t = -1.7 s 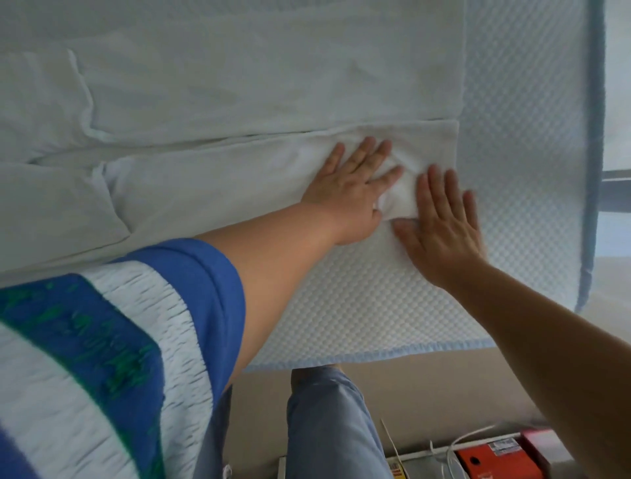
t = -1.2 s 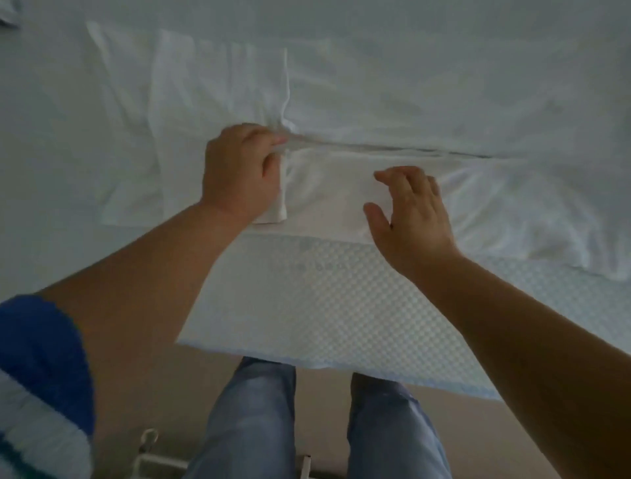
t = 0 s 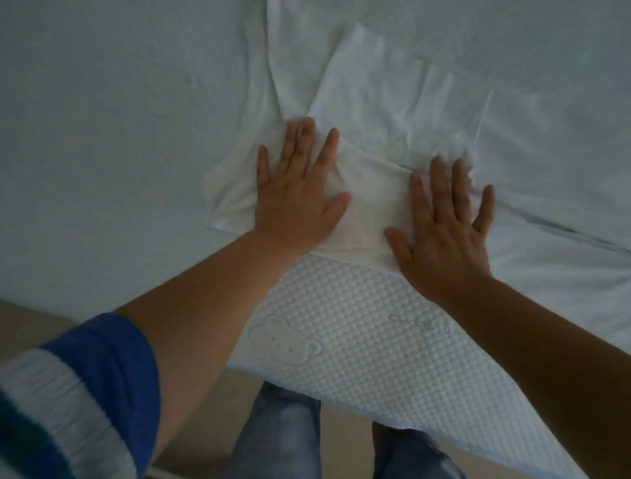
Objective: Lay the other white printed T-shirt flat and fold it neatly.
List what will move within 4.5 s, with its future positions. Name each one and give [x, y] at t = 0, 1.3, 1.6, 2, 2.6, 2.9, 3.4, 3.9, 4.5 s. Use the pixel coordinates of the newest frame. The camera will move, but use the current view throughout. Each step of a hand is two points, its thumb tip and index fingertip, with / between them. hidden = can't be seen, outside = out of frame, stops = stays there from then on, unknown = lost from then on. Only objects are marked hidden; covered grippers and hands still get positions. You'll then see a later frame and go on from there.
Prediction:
white printed T-shirt: [483, 183] [483, 183] [483, 183] [478, 200] [540, 209] [504, 177] [442, 170] [469, 180] [490, 188]
left hand: [346, 195]/[325, 130] [412, 231]/[412, 203] [568, 267]/[584, 225] [606, 253]/[600, 238] [622, 214]/[630, 221] [545, 119]/[546, 155] [464, 165]/[447, 162] [596, 219]/[615, 186] [606, 227]/[626, 173]
right hand: [388, 226]/[416, 173] [520, 253]/[552, 226] outside outside outside outside [573, 250]/[618, 249] [544, 335]/[574, 309] [559, 337]/[554, 356]

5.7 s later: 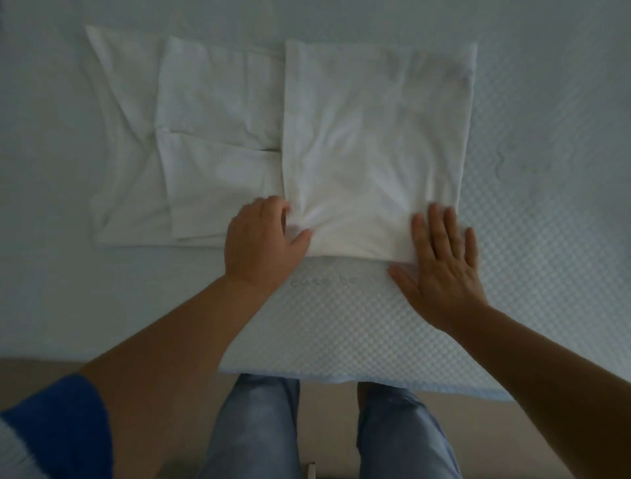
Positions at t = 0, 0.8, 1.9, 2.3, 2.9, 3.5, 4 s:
white printed T-shirt: [286, 148] [287, 152] [254, 131] [181, 133] [200, 141] [200, 141] [176, 139]
left hand: [308, 230]/[283, 210] [298, 182]/[294, 196] [237, 121]/[244, 130] [27, 143]/[105, 167] [100, 173]/[69, 140] [159, 159]/[132, 112] [100, 209]/[103, 212]
right hand: [392, 263]/[421, 213] [384, 269]/[414, 219] [256, 61]/[273, 53] [47, 108]/[66, 106] [163, 168]/[183, 111] [195, 126]/[223, 67] [178, 247]/[159, 185]

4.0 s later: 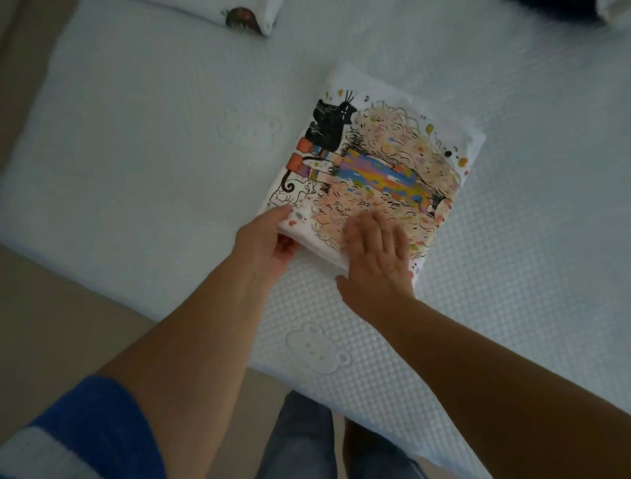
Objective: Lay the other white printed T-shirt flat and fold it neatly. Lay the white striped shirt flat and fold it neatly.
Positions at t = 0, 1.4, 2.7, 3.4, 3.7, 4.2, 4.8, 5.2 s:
white printed T-shirt: [373, 176] [262, 153] outside outside stops
white striped shirt: [615, 10] [615, 10] [615, 10] [615, 10] [615, 10] outside outside hidden
left hand: [300, 211]/[295, 213] [176, 159]/[169, 159] outside [156, 6]/[159, 4] [315, 35]/[320, 31] [414, 117]/[404, 74] outside unknown
right hand: [338, 267]/[353, 209] [313, 148]/[336, 157] outside outside [423, 8]/outside outside outside unknown

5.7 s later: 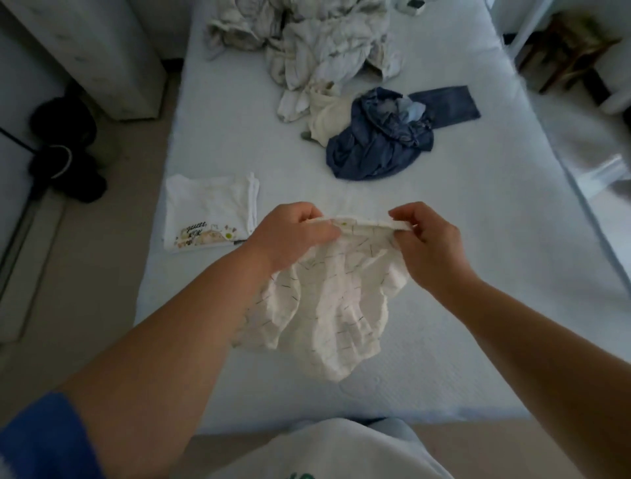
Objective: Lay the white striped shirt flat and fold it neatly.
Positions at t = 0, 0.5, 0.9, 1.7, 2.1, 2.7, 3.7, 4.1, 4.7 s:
white striped shirt: [330, 291] [393, 303] [416, 278] [459, 278] [439, 275] [426, 306] [420, 263] [431, 292] [441, 303]
left hand: [337, 226]/[324, 235] [392, 214]/[384, 214] [441, 198]/[408, 192] [421, 219]/[429, 213] [480, 199]/[464, 210] [464, 226]/[388, 247] [379, 181]/[364, 159] [348, 211]/[340, 204] [315, 195]/[308, 192]
right hand: [397, 227]/[384, 213] [375, 196]/[381, 186] [509, 222]/[500, 207] [572, 195]/[582, 196] [555, 164]/[552, 138] [507, 254]/[516, 249] [525, 208]/[521, 220] [549, 235]/[573, 227] [589, 315]/[603, 303]

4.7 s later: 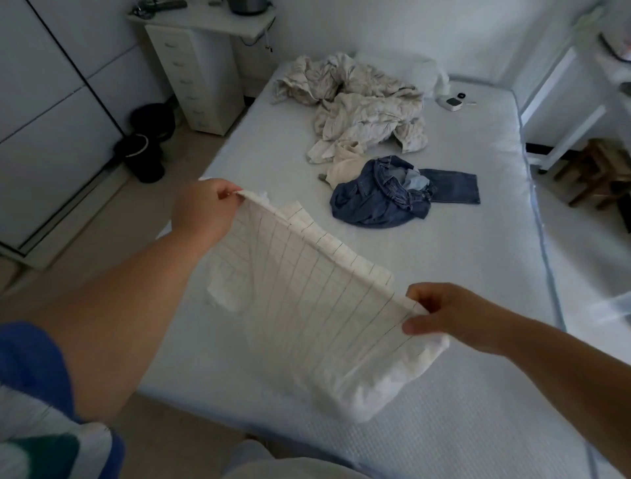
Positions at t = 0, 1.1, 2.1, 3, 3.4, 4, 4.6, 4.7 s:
white striped shirt: [320, 306] [395, 301] [303, 300] [288, 289] [279, 291] [293, 302] [297, 338] [300, 339]
left hand: [239, 190]/[240, 189] [309, 227]/[312, 232] [233, 320]/[235, 314] [241, 280]/[234, 283] [231, 287]/[222, 285] [226, 340]/[225, 350] [227, 380]/[231, 382] [231, 396]/[234, 397]
right hand: [395, 331]/[404, 323] [511, 234]/[496, 221] [288, 231]/[287, 227] [253, 253]/[256, 252] [247, 254]/[245, 240] [277, 335]/[280, 318] [342, 406]/[365, 387] [354, 405]/[371, 403]

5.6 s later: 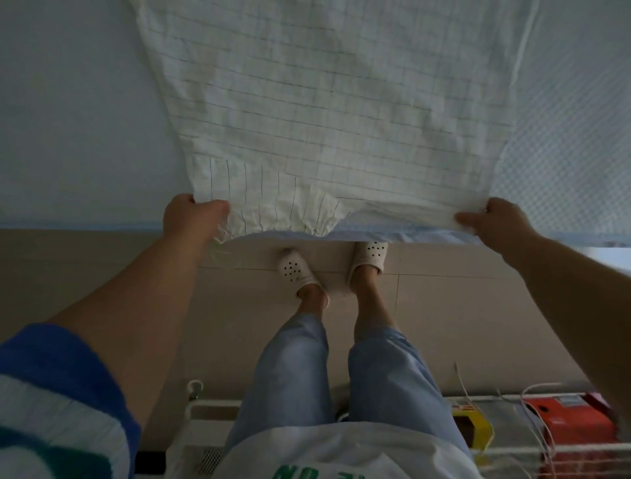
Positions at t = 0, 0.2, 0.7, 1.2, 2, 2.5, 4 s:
white striped shirt: [340, 89] [337, 65] [339, 30] [358, 14] [343, 66] [344, 52] outside
left hand: [229, 201]/[221, 205] [222, 179]/[193, 169] [329, 116]/[313, 87] [327, 124]/[316, 87] [301, 164]/[257, 101] [327, 211]/[330, 157] outside
right hand: [454, 212]/[464, 210] [466, 199]/[487, 191] [480, 176]/[472, 171] [473, 147]/[466, 149] [477, 213]/[470, 226] [465, 205]/[473, 218] outside

